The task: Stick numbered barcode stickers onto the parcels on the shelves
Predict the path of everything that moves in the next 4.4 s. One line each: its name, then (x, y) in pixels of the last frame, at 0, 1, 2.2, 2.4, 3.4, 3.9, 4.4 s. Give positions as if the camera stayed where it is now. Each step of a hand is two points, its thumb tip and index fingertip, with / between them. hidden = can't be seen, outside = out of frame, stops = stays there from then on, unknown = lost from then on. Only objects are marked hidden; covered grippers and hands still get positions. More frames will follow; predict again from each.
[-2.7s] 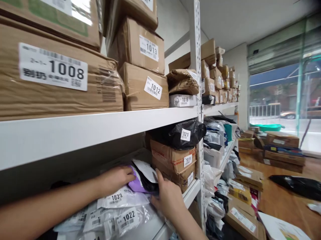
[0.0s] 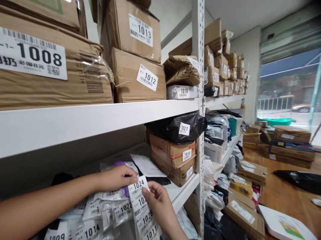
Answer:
strip of numbered barcode stickers: (143, 213) (139, 218) (163, 220) (159, 218) (166, 224) (177, 229) (164, 210)
barcode sticker 1025: (141, 202) (139, 200) (155, 185) (154, 181) (155, 187) (151, 182) hidden
barcode sticker 1026: (145, 219) (142, 216) (160, 201) (157, 197) (161, 208) (169, 202) (152, 172)
barcode sticker 1011: (149, 233) (143, 239) (163, 225) (159, 221) (167, 231) (177, 229) (157, 189)
barcode sticker 1012: hidden hidden outside outside outside outside (162, 203)
left hand: (141, 179)/(130, 185) (136, 179)/(134, 181) (148, 187)/(149, 191) (148, 180)/(155, 180) (146, 178)/(149, 177) (145, 183)/(143, 174) (144, 179)/(146, 183)
right hand: (142, 187)/(141, 190) (140, 182)/(143, 194) (159, 186)/(156, 190) (157, 183)/(155, 188) (153, 190)/(162, 196) (173, 213)/(177, 213) (152, 172)/(152, 175)

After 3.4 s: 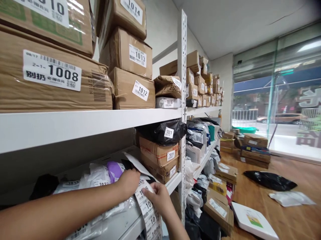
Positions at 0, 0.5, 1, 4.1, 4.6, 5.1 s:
strip of numbered barcode stickers: (150, 216) (159, 218) (149, 203) outside outside outside
grey plastic mailer bag: hidden hidden hidden outside (160, 238) (159, 227)
barcode sticker 1025: (142, 187) (138, 183) hidden (137, 183) stops
barcode sticker 1026: (146, 206) (155, 200) (140, 173) (135, 171) stops
barcode sticker 1011: (151, 220) (159, 218) (144, 186) hidden outside outside
barcode sticker 1012: (159, 231) (165, 232) (147, 197) hidden hidden hidden
right hand: (140, 186)/(148, 192) (156, 205)/(160, 206) (140, 170)/(140, 174) outside (164, 231)/(164, 234) (176, 229)/(179, 227)

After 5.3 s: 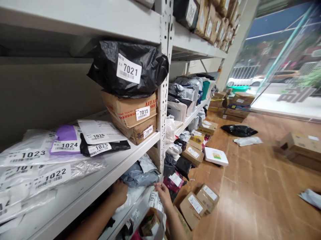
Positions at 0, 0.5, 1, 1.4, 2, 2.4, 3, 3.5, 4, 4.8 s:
strip of numbered barcode stickers: (157, 210) (149, 212) (145, 211) (140, 208) (137, 208) (135, 208) (131, 217) (149, 215) (149, 195) (146, 192)
barcode sticker 1011: (153, 199) (147, 205) (143, 202) (138, 200) (134, 193) (133, 192) (131, 192) (130, 190) (129, 189) hidden
barcode sticker 1012: hidden hidden hidden hidden (136, 205) (135, 205) (141, 205) (145, 206) (144, 174) hidden
left hand: (127, 190)/(126, 190) (128, 189)/(138, 183) (128, 198)/(134, 192) (131, 195)/(138, 195) (132, 191)/(135, 191) (131, 188)/(131, 193) (127, 187)/(130, 189) (140, 177)/(143, 172) (142, 169)/(144, 173) unknown
right hand: (155, 183)/(157, 186) (153, 190)/(153, 197) (147, 187)/(148, 191) (146, 188)/(146, 191) (136, 192)/(134, 194) (136, 191)/(134, 198) (133, 194)/(135, 202) (151, 204)/(152, 206) (148, 171)/(145, 174) (147, 176)/(152, 185)

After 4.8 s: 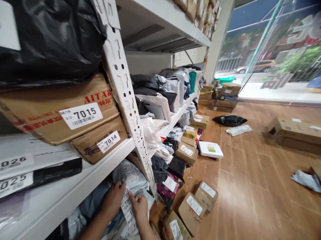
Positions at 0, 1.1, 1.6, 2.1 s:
strip of numbered barcode stickers: (128, 215) (149, 234) (141, 229) (138, 231)
grey plastic mailer bag: (118, 193) (126, 194) (125, 190) (124, 190)
right hand: (129, 192)/(136, 202) (154, 216)/(153, 222) (131, 210)/(139, 186) (128, 212)/(136, 188)

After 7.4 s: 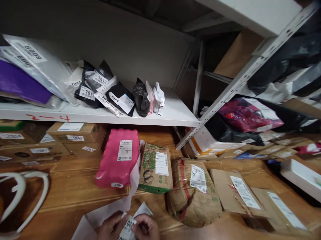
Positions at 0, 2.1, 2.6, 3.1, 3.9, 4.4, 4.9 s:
strip of numbered barcode stickers: (128, 231) outside outside outside outside outside outside
barcode sticker 1008: hidden (201, 228) (218, 212) (208, 224) (214, 223) stops
barcode sticker 1009: hidden outside (174, 220) (190, 231) outside outside outside
right hand: (133, 225)/(132, 225) (204, 225)/(199, 230) (204, 219)/(210, 216) (206, 222)/(207, 229) outside outside unknown

